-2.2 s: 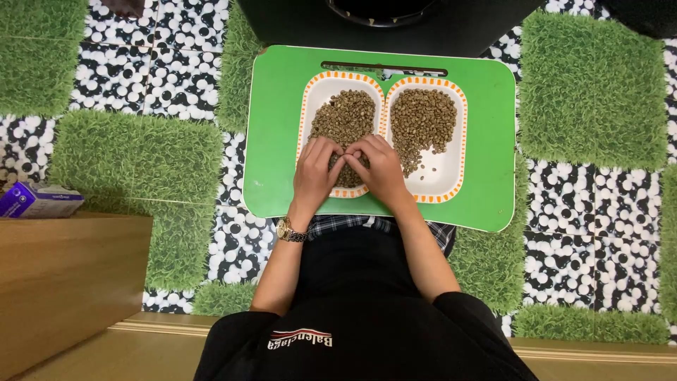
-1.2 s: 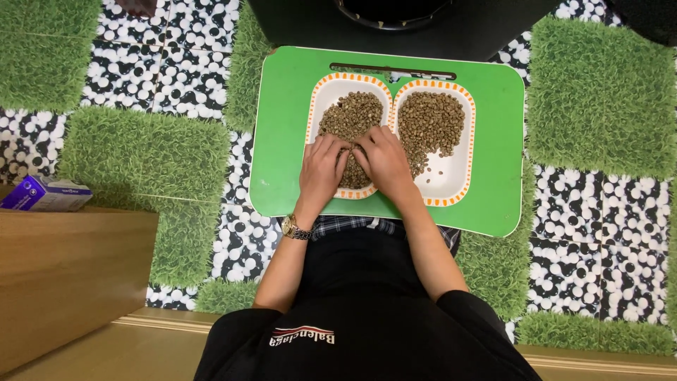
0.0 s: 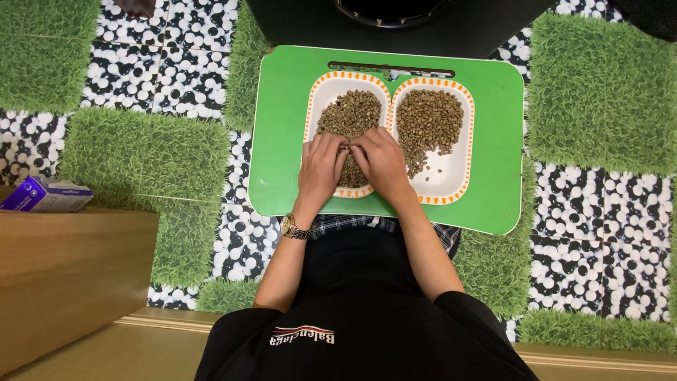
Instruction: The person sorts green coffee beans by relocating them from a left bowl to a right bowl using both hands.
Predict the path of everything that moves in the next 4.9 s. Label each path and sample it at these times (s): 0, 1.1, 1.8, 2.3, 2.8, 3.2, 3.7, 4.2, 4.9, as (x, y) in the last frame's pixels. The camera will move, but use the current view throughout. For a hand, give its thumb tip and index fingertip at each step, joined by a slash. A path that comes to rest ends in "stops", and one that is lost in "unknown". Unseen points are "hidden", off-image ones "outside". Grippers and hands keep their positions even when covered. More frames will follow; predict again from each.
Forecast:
green coffee bean: (349, 146) (393, 151) hidden hidden hidden hidden hidden hidden hidden
left hand: (348, 152)/(348, 145) (351, 151)/(346, 150) (363, 160)/(359, 158) (424, 173)/(415, 170) (347, 136)/(348, 129) (338, 140)/(345, 129) (344, 139)/(346, 136) (356, 150)/(360, 148) (415, 166)/(419, 167)
right hand: (351, 148)/(352, 146) (392, 150)/(395, 153) (419, 158)/(428, 164) (431, 152)/(431, 153) (429, 158)/(429, 152) (427, 159)/(427, 154) (423, 160)/(425, 158) (420, 162)/(421, 163) (415, 166)/(419, 165)

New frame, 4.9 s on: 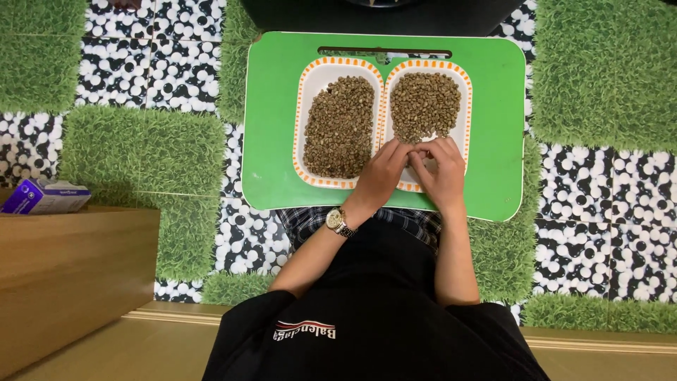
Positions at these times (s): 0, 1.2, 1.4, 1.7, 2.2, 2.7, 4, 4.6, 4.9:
left hand: (408, 152)/(412, 154) (407, 150)/(412, 153) (407, 151)/(413, 151) (408, 155)/(412, 156) (395, 142)/(404, 141) (339, 98)/(342, 91) (345, 94)/(346, 92) (343, 114)/(346, 113) (344, 118)/(350, 117)

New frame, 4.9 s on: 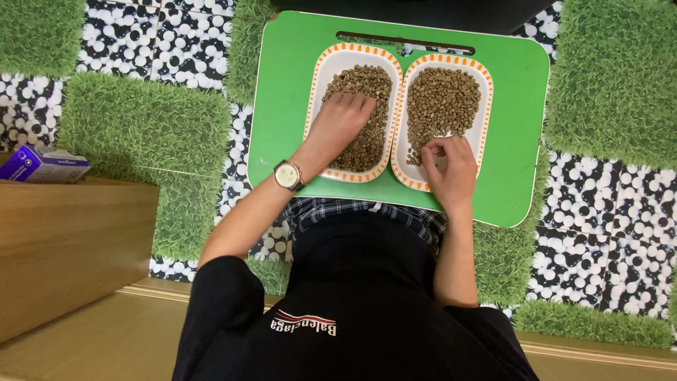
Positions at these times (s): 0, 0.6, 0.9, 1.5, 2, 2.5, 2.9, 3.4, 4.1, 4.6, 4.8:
left hand: (358, 103)/(363, 103) (415, 145)/(421, 150) (416, 148)/(415, 150) (419, 148)/(413, 151) (414, 148)/(411, 155) (415, 151)/(411, 155) (422, 148)/(422, 143) (413, 145)/(432, 128) (413, 145)/(430, 127) (418, 150)/(427, 131) (391, 119)/(393, 108)

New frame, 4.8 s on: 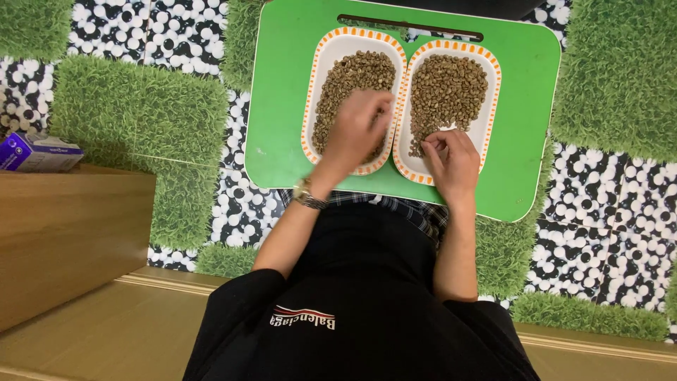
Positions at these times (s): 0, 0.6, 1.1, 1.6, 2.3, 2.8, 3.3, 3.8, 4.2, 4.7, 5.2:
left hand: (393, 111)/(395, 99) (346, 92)/(351, 79) (347, 91)/(351, 82) (351, 89)/(355, 85) (351, 86)/(358, 81) (389, 129)/(399, 132) (420, 149)/(419, 154) (417, 152)/(412, 157) (411, 154)/(413, 155) (409, 149)/(412, 148) (372, 162)/(368, 152)
right hand: (424, 144)/(429, 143) (428, 144)/(429, 139) (426, 146)/(429, 143) (423, 149)/(425, 148) (422, 151)/(425, 148) (412, 156)/(423, 150) (418, 153)/(424, 150) (422, 151)/(425, 150) (422, 158)/(425, 153) (415, 145)/(419, 148) (423, 147)/(424, 147)

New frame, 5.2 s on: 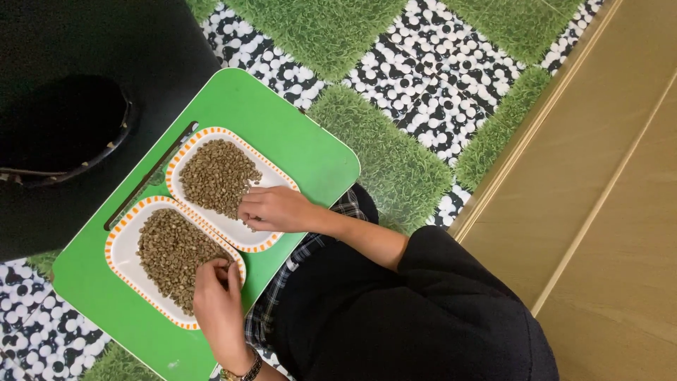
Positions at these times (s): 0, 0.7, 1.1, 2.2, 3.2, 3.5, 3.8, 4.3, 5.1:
left hand: (236, 268)/(226, 267) (200, 278)/(177, 263) (198, 286)/(192, 279) (205, 276)/(209, 268) (251, 233)/(250, 226) (253, 231)/(251, 228) (245, 233)/(249, 238) (252, 231)/(250, 238) (254, 232)/(255, 234)
right hand: (249, 217)/(250, 216) (258, 223)/(254, 221) (255, 223)/(251, 221) (257, 223)/(257, 222) (256, 230)/(257, 225) (258, 229)/(258, 223) (259, 226)/(261, 221) (260, 231)/(255, 225) (258, 217)/(256, 217)

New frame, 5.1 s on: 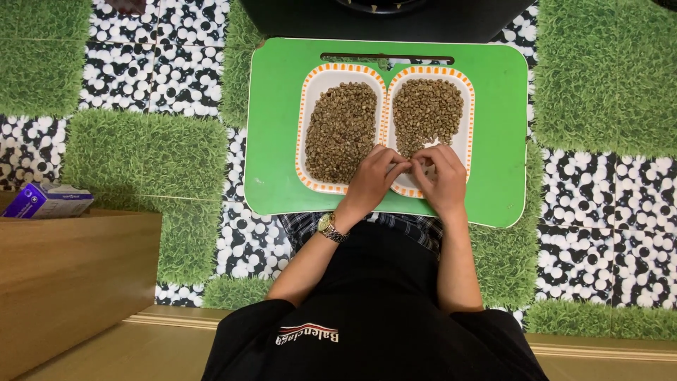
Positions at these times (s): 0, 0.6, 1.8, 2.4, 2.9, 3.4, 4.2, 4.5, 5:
left hand: (407, 164)/(404, 166) (410, 163)/(405, 170) (350, 144)/(351, 138) (348, 136)/(355, 129) (346, 136)/(355, 129) (407, 168)/(413, 165) (320, 141)/(323, 132) stops

